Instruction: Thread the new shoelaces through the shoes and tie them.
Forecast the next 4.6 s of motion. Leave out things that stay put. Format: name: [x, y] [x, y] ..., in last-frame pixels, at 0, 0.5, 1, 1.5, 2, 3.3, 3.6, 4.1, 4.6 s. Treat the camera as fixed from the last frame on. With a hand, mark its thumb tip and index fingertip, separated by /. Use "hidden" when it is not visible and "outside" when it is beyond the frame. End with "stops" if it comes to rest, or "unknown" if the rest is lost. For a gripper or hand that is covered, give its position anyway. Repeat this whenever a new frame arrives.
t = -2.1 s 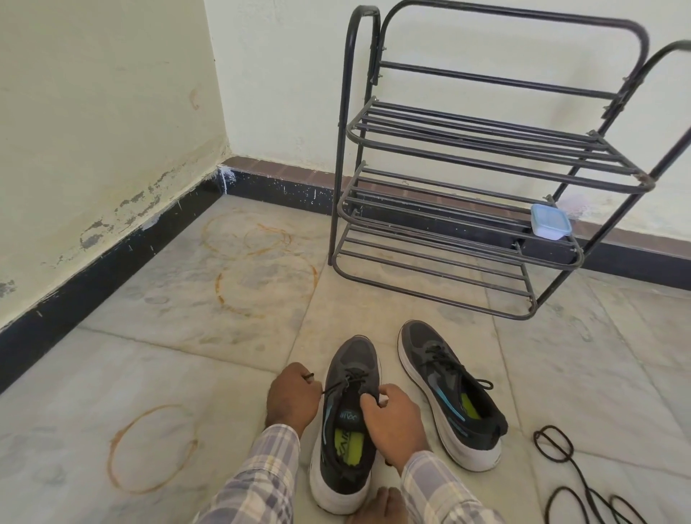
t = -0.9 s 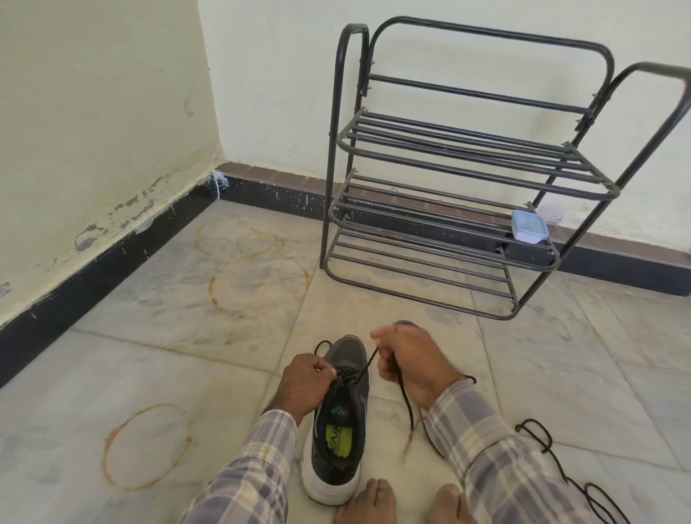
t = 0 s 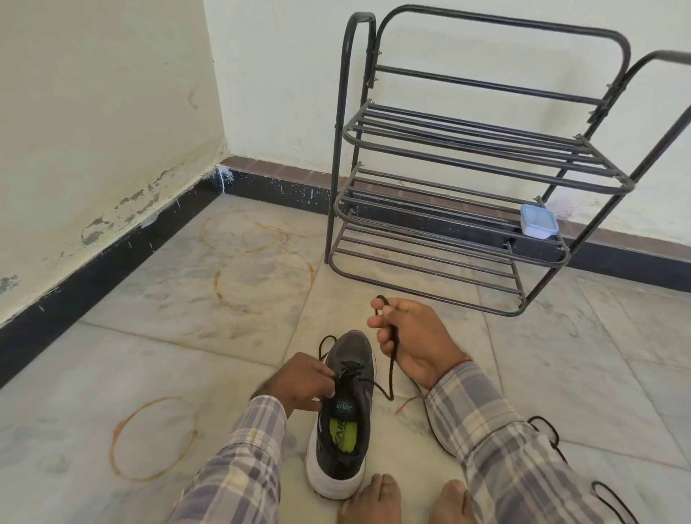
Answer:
black sneaker with white sole: [344, 412] [343, 411] [343, 412] [340, 413] [343, 411] [340, 405] [335, 399] [341, 408] [345, 406]
black shoelace: [380, 385] [353, 370] [341, 376] [333, 374] [341, 374] [338, 365] [322, 366] [335, 373] [339, 373]
left hand: [331, 393]/[337, 383] [327, 396]/[333, 383] [328, 395]/[335, 381] [329, 395]/[337, 384] [331, 399]/[339, 383] [318, 335]/[318, 356] [287, 337]/[299, 347] [309, 376]/[286, 377] [326, 385]/[329, 388]
right hand: [388, 311]/[370, 307] [368, 344]/[356, 348] [349, 374]/[348, 365] [339, 375]/[327, 377] [348, 381]/[345, 383] [364, 369]/[366, 362] [328, 393]/[343, 360] [364, 400]/[360, 380] [368, 400]/[366, 386]

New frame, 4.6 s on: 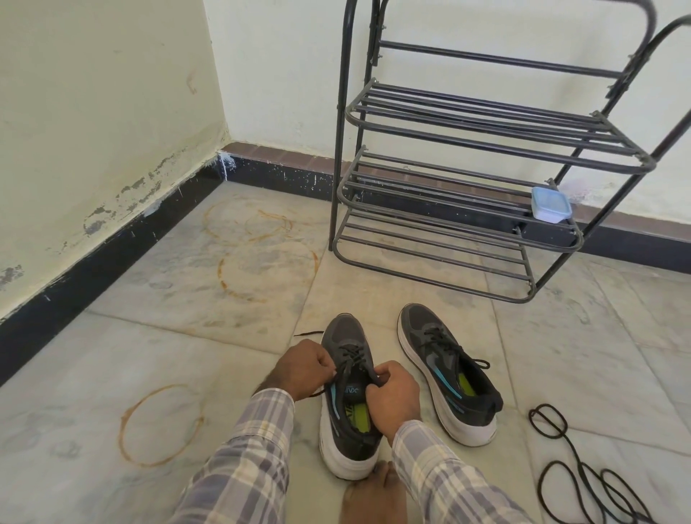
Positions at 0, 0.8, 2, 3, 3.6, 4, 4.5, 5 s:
black sneaker with white sole: [350, 394] [350, 395] [350, 396] [357, 399] [358, 406] [356, 401] stops
black shoelace: [343, 362] [335, 346] [353, 359] [298, 366] [301, 369] [300, 369] [347, 358] [357, 365]
left hand: [330, 373]/[333, 376] [254, 221]/[276, 235] [348, 348]/[350, 343] [359, 362]/[364, 360] [363, 361]/[364, 356] [358, 365]/[361, 352] [339, 376]/[327, 330] [339, 379]/[323, 336]
right hand: [373, 388]/[371, 374] [374, 389]/[372, 375] [371, 378]/[364, 371] [375, 383]/[366, 373] [376, 382]/[362, 369] [374, 370]/[368, 372] [371, 367]/[381, 390] [372, 342]/[389, 352]

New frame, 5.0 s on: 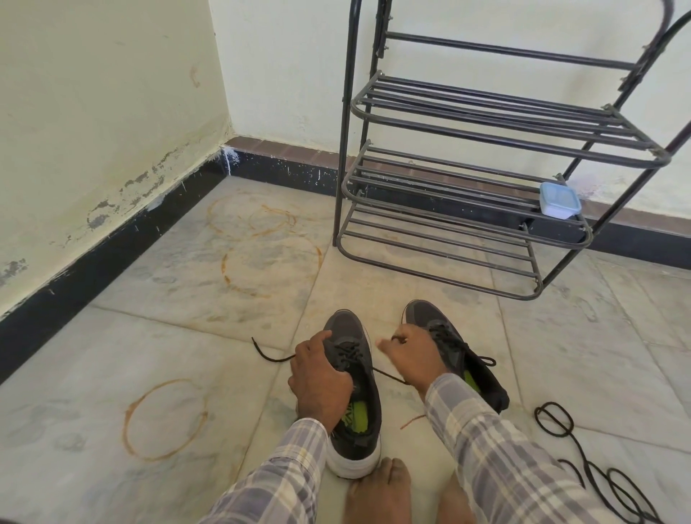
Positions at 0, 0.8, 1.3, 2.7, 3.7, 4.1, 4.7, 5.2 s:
black sneaker with white sole: [358, 393] [349, 395] [349, 395] [350, 401] [351, 405] [354, 398] [350, 390] [348, 389]
black shoelace: [362, 361] [337, 351] [339, 327] [369, 356] [380, 353] [376, 357] [380, 372] [377, 372]
left hand: [343, 375]/[327, 332] [335, 288]/[333, 302] [337, 305]/[336, 294] [358, 356]/[364, 362] [365, 361]/[369, 362] [355, 369]/[361, 341] [329, 371]/[334, 335] [327, 370]/[330, 337]
right hand: [377, 338]/[394, 349] [371, 354]/[381, 332] [343, 335]/[332, 346] [361, 375]/[365, 375] [376, 378]/[363, 371] [385, 372]/[376, 368] [395, 390]/[412, 412] [417, 348]/[425, 373]

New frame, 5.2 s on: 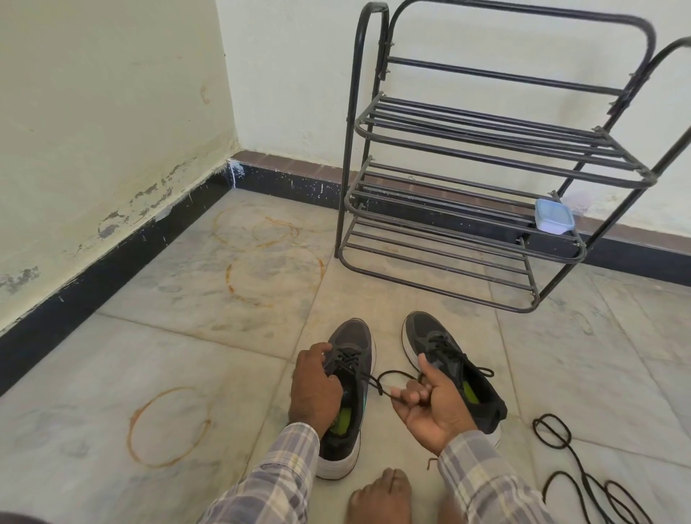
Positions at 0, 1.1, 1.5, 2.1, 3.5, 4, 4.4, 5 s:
black sneaker with white sole: [350, 398] [348, 397] [344, 398] [344, 400] [335, 404] [335, 405] [336, 404] [343, 406]
black shoelace: [378, 381] [364, 367] [368, 378] [378, 411] [395, 387] [396, 387] [397, 386] [351, 362]
left hand: [329, 379]/[333, 346] [339, 374]/[334, 371] [337, 371]/[335, 377] [331, 375]/[335, 376] [336, 376]/[340, 378] [333, 378]/[338, 376] [334, 381]/[340, 378] [333, 385]/[339, 382]
right hand: [417, 358]/[425, 382] [419, 281]/[408, 300] [387, 327]/[380, 317] [357, 363]/[346, 360] [346, 372]/[341, 376] [345, 373]/[342, 379] [347, 376]/[341, 380] [348, 386]/[338, 388]

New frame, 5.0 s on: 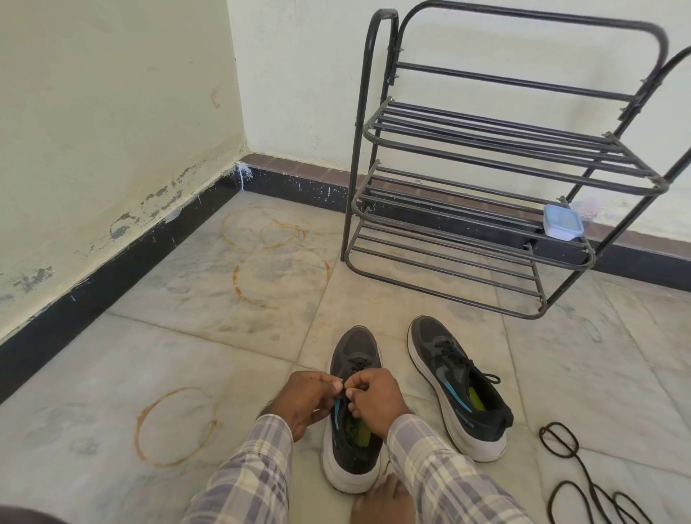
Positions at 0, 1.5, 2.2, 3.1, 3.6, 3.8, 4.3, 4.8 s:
right hand: [353, 390]/[344, 392] [355, 393]/[351, 399] [356, 392]/[349, 395] [362, 392]/[353, 393] stops

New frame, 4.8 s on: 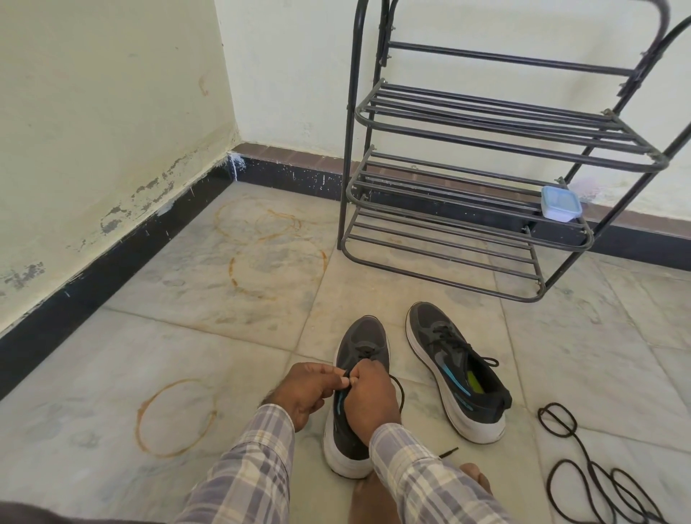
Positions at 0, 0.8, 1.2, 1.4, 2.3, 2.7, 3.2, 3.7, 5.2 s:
black sneaker with white sole: [344, 400] [348, 400] [355, 399] [356, 398] [350, 393] [347, 392] [352, 393] [357, 394] [360, 387]
black shoelace: [365, 354] [369, 355] [369, 355] [370, 356] [372, 354] [372, 352] [372, 352] [366, 361] [350, 358]
left hand: [346, 385]/[346, 378] [348, 387]/[351, 379] [358, 387]/[352, 381] [353, 381]/[354, 382] [345, 369]/[358, 376] [348, 370]/[355, 374] [350, 363]/[355, 370] [356, 373]/[361, 368] [332, 335]/[340, 353]
right hand: [356, 382]/[352, 378] [360, 381]/[353, 380] [368, 382]/[361, 379] [369, 376]/[364, 377] [360, 367]/[357, 370] [361, 362]/[361, 367] [367, 365]/[361, 370] [369, 372]/[361, 374] [351, 382]/[371, 354]

